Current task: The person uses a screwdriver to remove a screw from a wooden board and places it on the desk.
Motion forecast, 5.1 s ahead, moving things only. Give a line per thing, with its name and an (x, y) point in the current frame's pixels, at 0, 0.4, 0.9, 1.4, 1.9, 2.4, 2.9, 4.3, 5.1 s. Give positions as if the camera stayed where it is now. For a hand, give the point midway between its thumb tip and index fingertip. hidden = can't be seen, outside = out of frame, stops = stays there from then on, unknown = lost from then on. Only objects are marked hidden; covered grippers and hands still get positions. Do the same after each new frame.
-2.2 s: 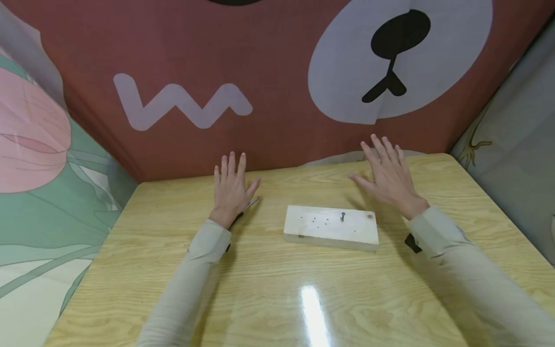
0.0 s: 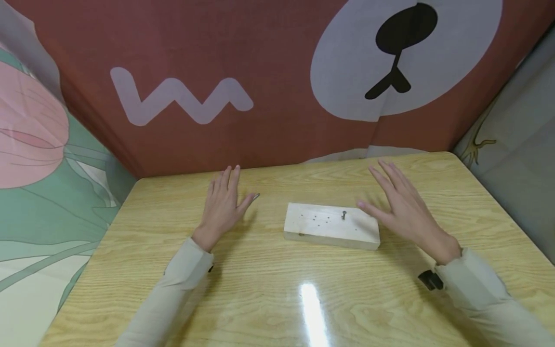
left hand: (248, 180) (246, 183) (246, 190) (243, 196) (241, 200) (240, 204) (240, 208) (237, 219) (237, 219)

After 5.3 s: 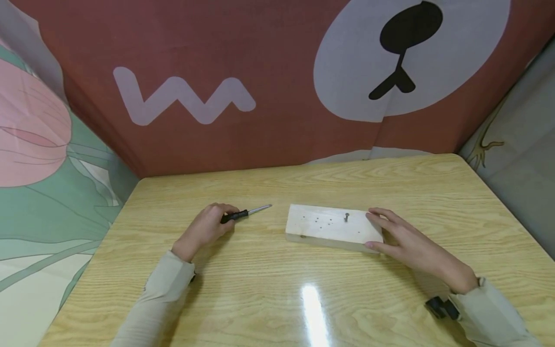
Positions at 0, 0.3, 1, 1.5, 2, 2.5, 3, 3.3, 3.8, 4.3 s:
black-handled screwdriver: (243, 214) (244, 212) (248, 208) (251, 205) (252, 200) (254, 199) (259, 197) (262, 196) (272, 194) (282, 193)
left hand: (239, 218) (240, 215) (244, 212) (247, 209) (248, 205) (250, 203) (255, 201) (259, 198) (268, 194) (278, 193)

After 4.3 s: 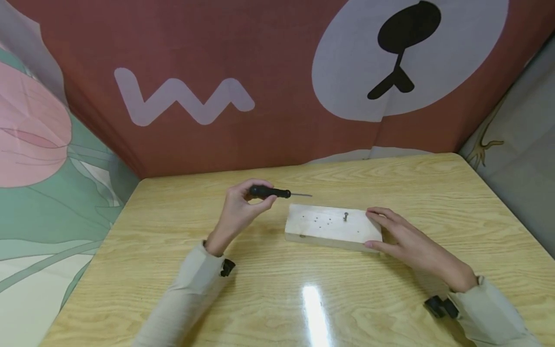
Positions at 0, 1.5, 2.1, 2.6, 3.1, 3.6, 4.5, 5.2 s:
black-handled screwdriver: (281, 193) (309, 180) (327, 182) (341, 183) (344, 185) stops
left hand: (277, 194) (311, 175) (328, 170) (345, 173) (349, 176) stops

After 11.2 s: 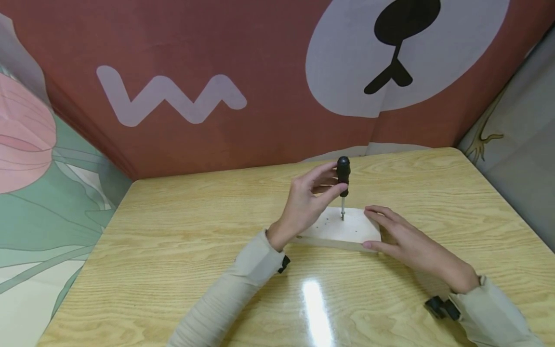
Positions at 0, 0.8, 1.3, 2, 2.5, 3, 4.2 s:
black-handled screwdriver: (343, 185) (342, 185) (343, 184) (344, 185) (343, 184) (337, 182) (307, 183)
left hand: (348, 176) (347, 177) (345, 177) (348, 180) (347, 180) (341, 182) (307, 183)

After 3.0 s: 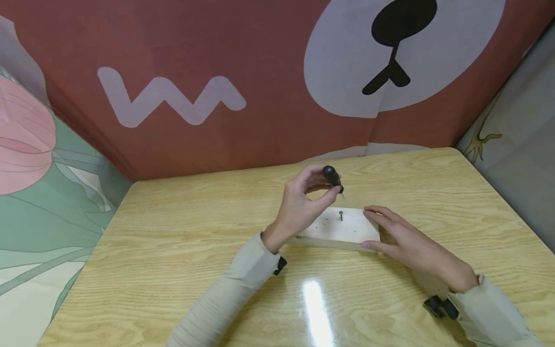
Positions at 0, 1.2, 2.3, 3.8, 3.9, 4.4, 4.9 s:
black-handled screwdriver: (336, 182) (306, 183) (278, 187) (271, 190) (270, 190) (266, 193) (260, 194)
small metal screw: (342, 216) (342, 216) (341, 216) (343, 215) (344, 211) (356, 206) (369, 201)
left hand: (340, 182) (306, 183) (275, 191) (268, 192) (267, 192) (262, 194) (257, 196)
right hand: (365, 227) (363, 222) (344, 216) (345, 215) (347, 212) (355, 206) (367, 202)

